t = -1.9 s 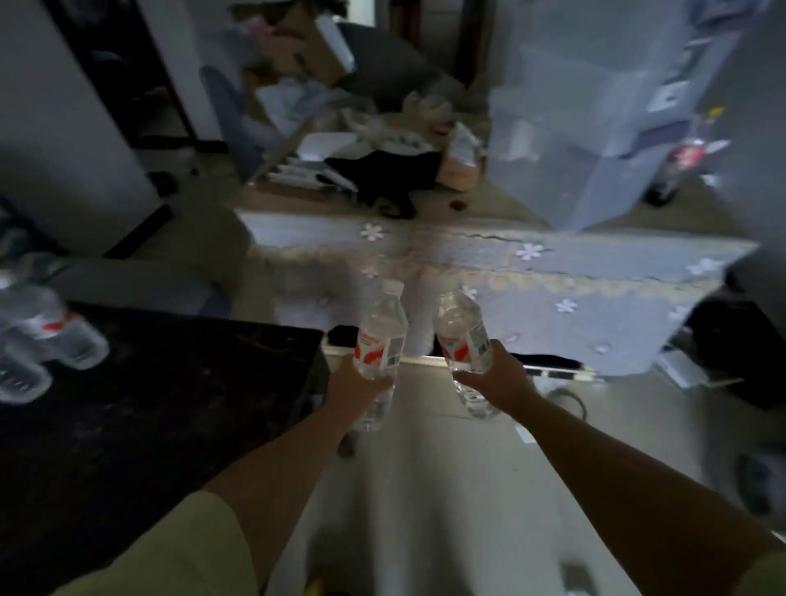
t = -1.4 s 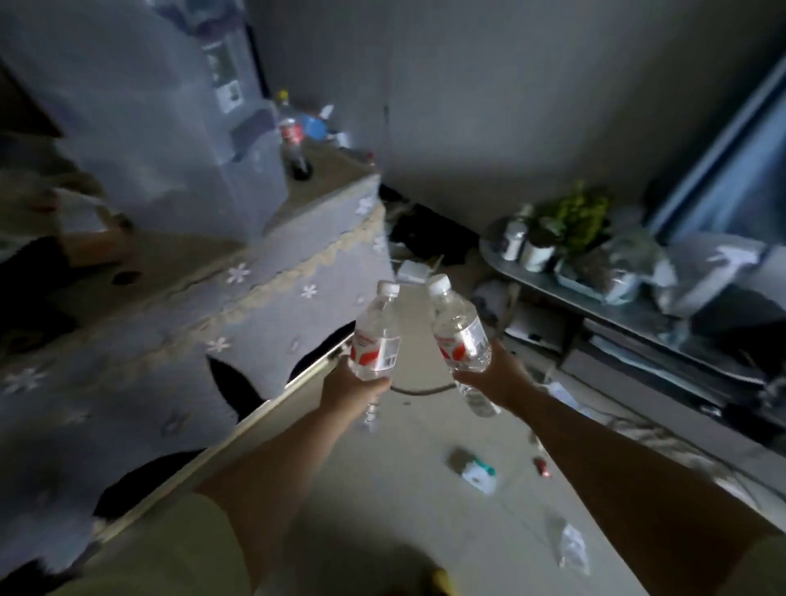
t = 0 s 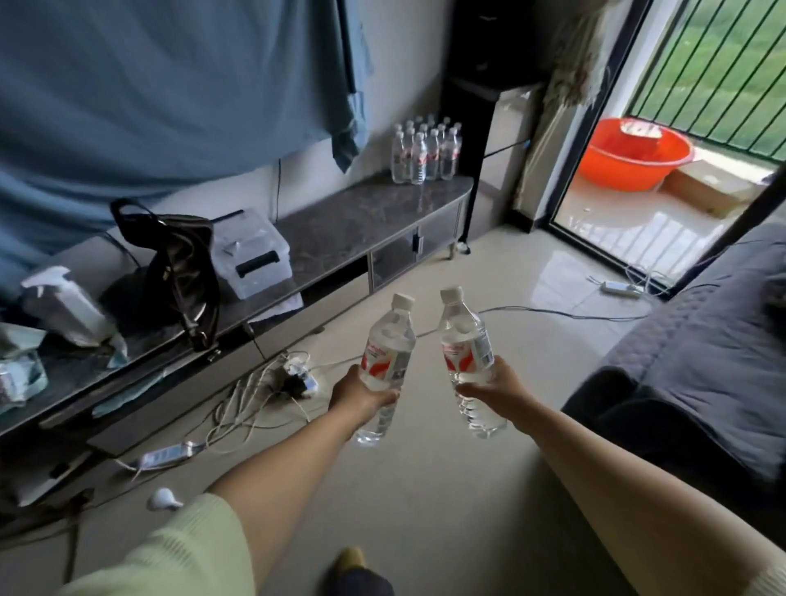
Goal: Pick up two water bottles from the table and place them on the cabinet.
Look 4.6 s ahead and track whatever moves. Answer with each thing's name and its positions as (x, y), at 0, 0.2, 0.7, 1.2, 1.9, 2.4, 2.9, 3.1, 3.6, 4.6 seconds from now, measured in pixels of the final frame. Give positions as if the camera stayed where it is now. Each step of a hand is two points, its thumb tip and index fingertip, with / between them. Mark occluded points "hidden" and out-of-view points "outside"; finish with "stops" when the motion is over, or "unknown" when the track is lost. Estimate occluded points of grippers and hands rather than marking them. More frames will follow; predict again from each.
clear water bottle with red label: (384, 367) (403, 326) (434, 222) (479, 179) (461, 129) (457, 137) (448, 160) (448, 162) (455, 154) (455, 154)
clear water bottle with red label: (469, 361) (480, 325) (501, 238) (535, 175) (501, 123) (481, 136) (472, 151) stops
left hand: (400, 394)/(378, 378) (416, 348)/(393, 336) (443, 241)/(428, 236) (487, 196)/(471, 197) (468, 145)/(458, 146) (466, 150)/(455, 154) (454, 172)/(441, 174) (454, 174)/(441, 175) (454, 170)/(440, 169) (452, 123)/(440, 127)
right hand: (459, 393)/(462, 377) (470, 352)/(475, 339) (492, 260)/(498, 250) (528, 194)/(531, 185) (496, 139)/(500, 132) (478, 149)/(481, 146) (464, 162)/(472, 155) (465, 167)/(471, 162) (471, 170)/(475, 168) (472, 116)/(470, 119)

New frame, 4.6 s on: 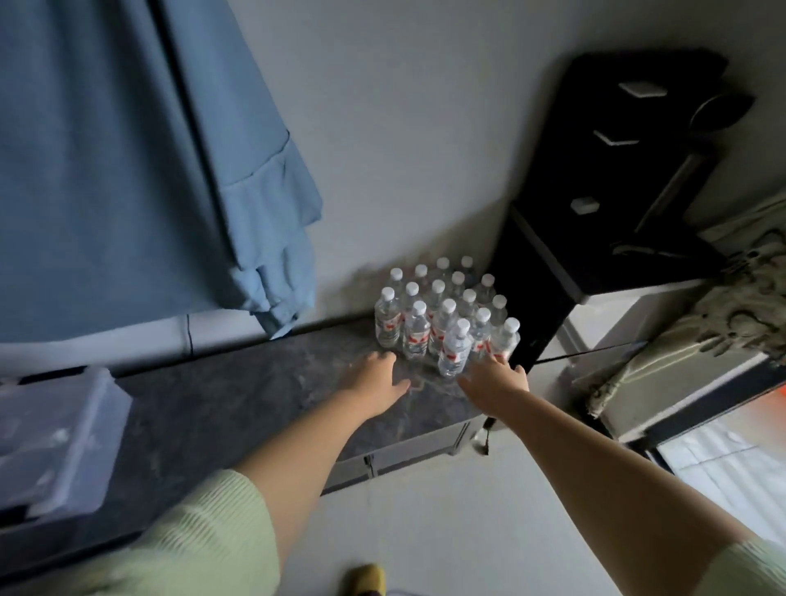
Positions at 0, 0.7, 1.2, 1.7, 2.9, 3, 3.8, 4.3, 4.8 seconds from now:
left hand: (408, 378)/(390, 364) outside unknown
right hand: (459, 372)/(464, 358) outside/(249, 549) outside unknown

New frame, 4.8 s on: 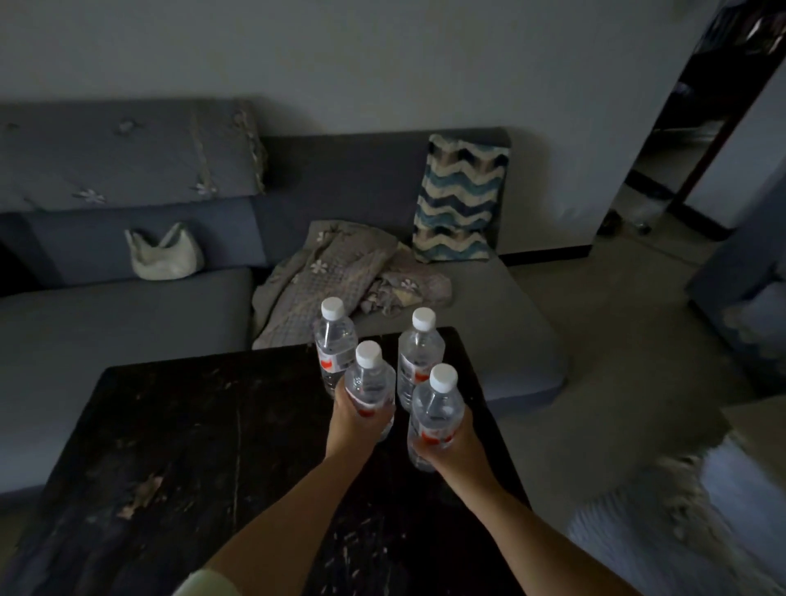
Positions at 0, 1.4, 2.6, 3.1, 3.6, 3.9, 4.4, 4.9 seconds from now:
clear water bottle with red label: (370, 390) outside hidden hidden hidden hidden hidden hidden
clear water bottle with red label: (435, 418) outside hidden hidden hidden hidden hidden hidden
left hand: (395, 406)/(366, 369) outside unknown
right hand: (409, 442)/(431, 405) outside unknown

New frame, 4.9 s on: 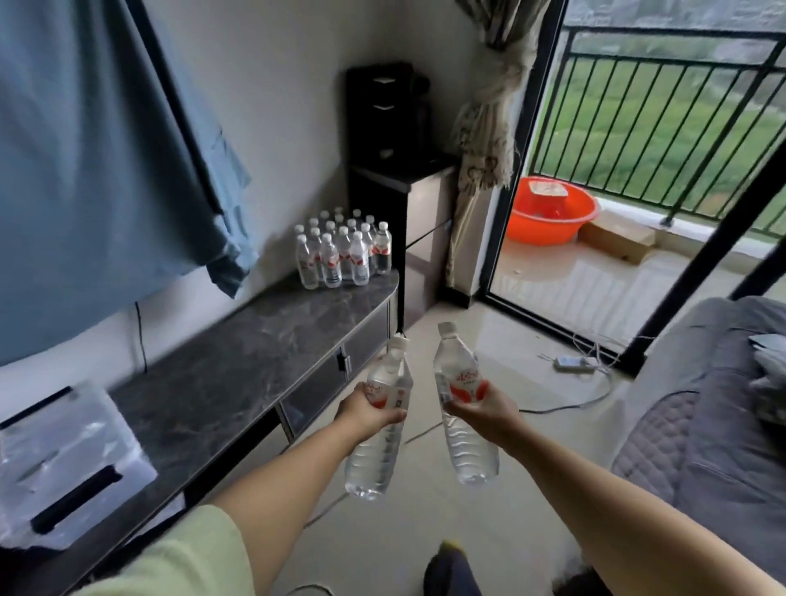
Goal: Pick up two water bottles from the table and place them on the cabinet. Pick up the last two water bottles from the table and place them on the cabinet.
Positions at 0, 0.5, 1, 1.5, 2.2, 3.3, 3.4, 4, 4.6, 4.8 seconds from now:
clear water bottle with red label: (381, 417) (387, 301) (338, 263) (323, 261) (318, 260) (319, 224) (319, 224) (319, 224) hidden hidden
clear water bottle with red label: (464, 403) (444, 258) (372, 229) (350, 243) (342, 255) (336, 203) (336, 203) hidden hidden hidden
left hand: (408, 413)/(386, 394) (404, 295)/(388, 294) (354, 259)/(337, 260) (335, 261)/(321, 262) (329, 265)/(321, 251) (313, 226)/(301, 232) (312, 226)/(301, 235) (319, 272)/(314, 291) (320, 461)/(318, 503) outside
right hand: (440, 404)/(454, 394) (429, 275)/(439, 270) (366, 251)/(374, 247) (346, 263)/(357, 257) (337, 273)/(351, 265) (330, 222)/(330, 225) (327, 222)/(324, 227) (324, 266)/(320, 274) (320, 425)/(306, 431) (328, 564)/(295, 572)

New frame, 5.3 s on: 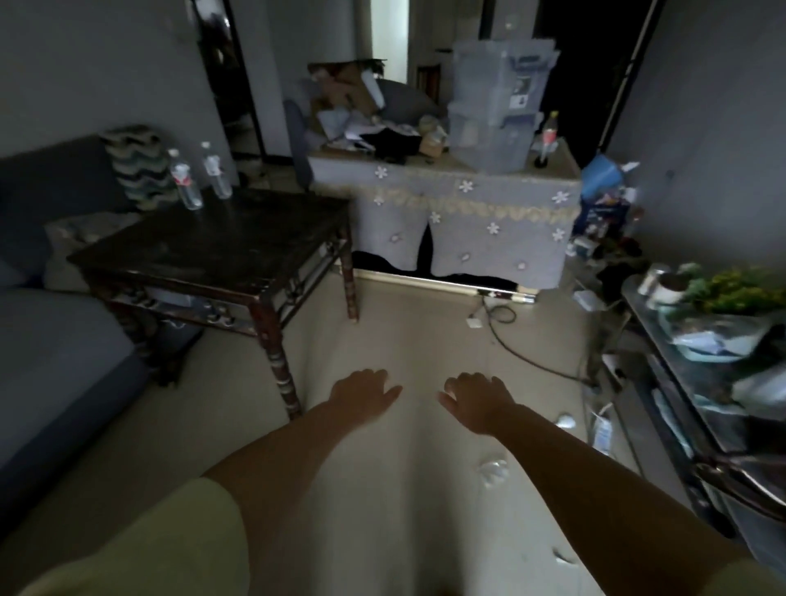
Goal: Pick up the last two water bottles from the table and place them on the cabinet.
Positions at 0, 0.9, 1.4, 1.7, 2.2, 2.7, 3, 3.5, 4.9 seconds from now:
clear water bottle with red label: (185, 181) (185, 181) (185, 181) (185, 181) (185, 181) (185, 181) (173, 179) (181, 184) (341, 175)
clear water bottle with red label: (216, 171) (216, 171) (216, 171) (216, 171) (216, 171) (216, 171) (207, 171) (212, 178) (377, 175)
left hand: (398, 385)/(383, 380) (307, 235)/(297, 243) (294, 207)/(286, 214) (280, 198)/(272, 207) (234, 190)/(226, 198) (205, 188)/(181, 196) (194, 186)/(162, 192) (195, 190)/(176, 191) (350, 175)/(339, 177)
right hand: (439, 392)/(451, 391) (337, 233)/(345, 238) (320, 202)/(329, 207) (300, 188)/(306, 194) (256, 181)/(263, 188) (222, 179)/(225, 174) (208, 183)/(208, 171) (209, 187)/(213, 180) (368, 175)/(382, 176)

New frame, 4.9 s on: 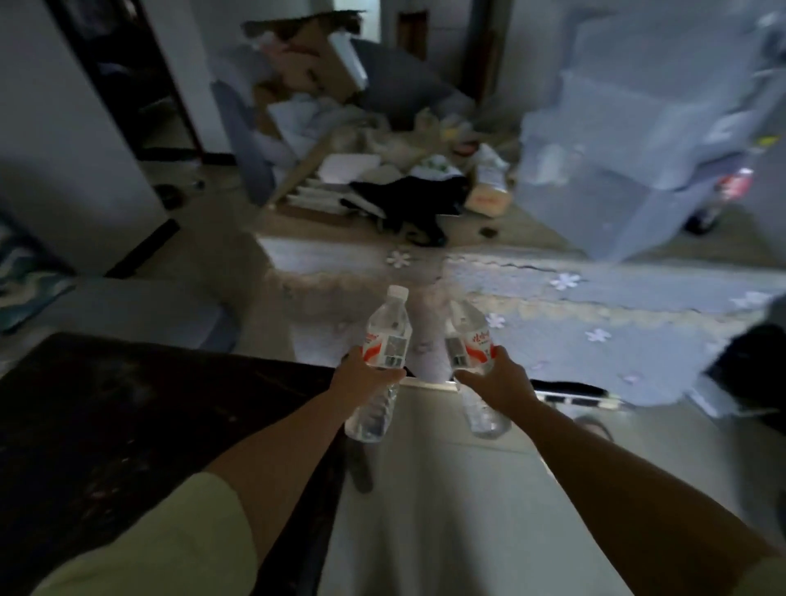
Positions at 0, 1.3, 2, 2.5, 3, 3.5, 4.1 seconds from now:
clear water bottle with red label: (381, 364) outside hidden hidden hidden hidden hidden
left hand: (405, 372)/(373, 357) outside unknown

